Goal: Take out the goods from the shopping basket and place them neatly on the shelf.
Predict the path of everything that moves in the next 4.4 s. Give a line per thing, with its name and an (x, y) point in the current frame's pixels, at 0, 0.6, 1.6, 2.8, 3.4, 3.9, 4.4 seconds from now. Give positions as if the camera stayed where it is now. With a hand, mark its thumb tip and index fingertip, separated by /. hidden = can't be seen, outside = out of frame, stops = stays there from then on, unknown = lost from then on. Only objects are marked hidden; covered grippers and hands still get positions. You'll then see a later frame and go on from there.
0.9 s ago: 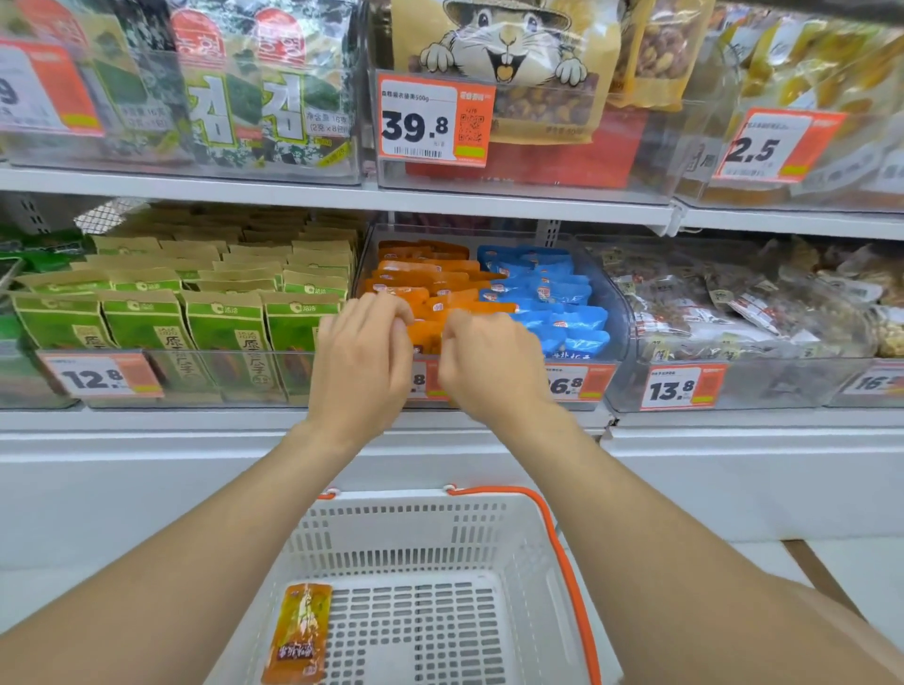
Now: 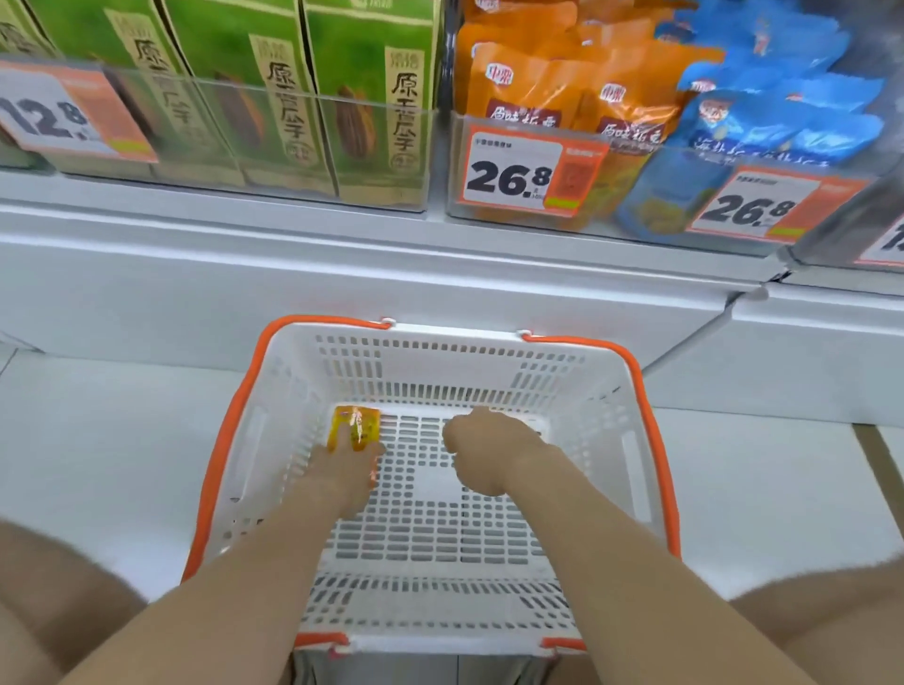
orange snack pouch: (355, 441) (394, 465) outside outside hidden hidden hidden
left hand: (357, 479)/(379, 445) (403, 461)/(393, 446) (511, 78)/(539, 73) outside outside outside (663, 76)/(662, 6)
right hand: (474, 451)/(465, 454) (498, 451)/(492, 458) (695, 33)/outside outside outside outside/(665, 52) (740, 49)/(729, 15)

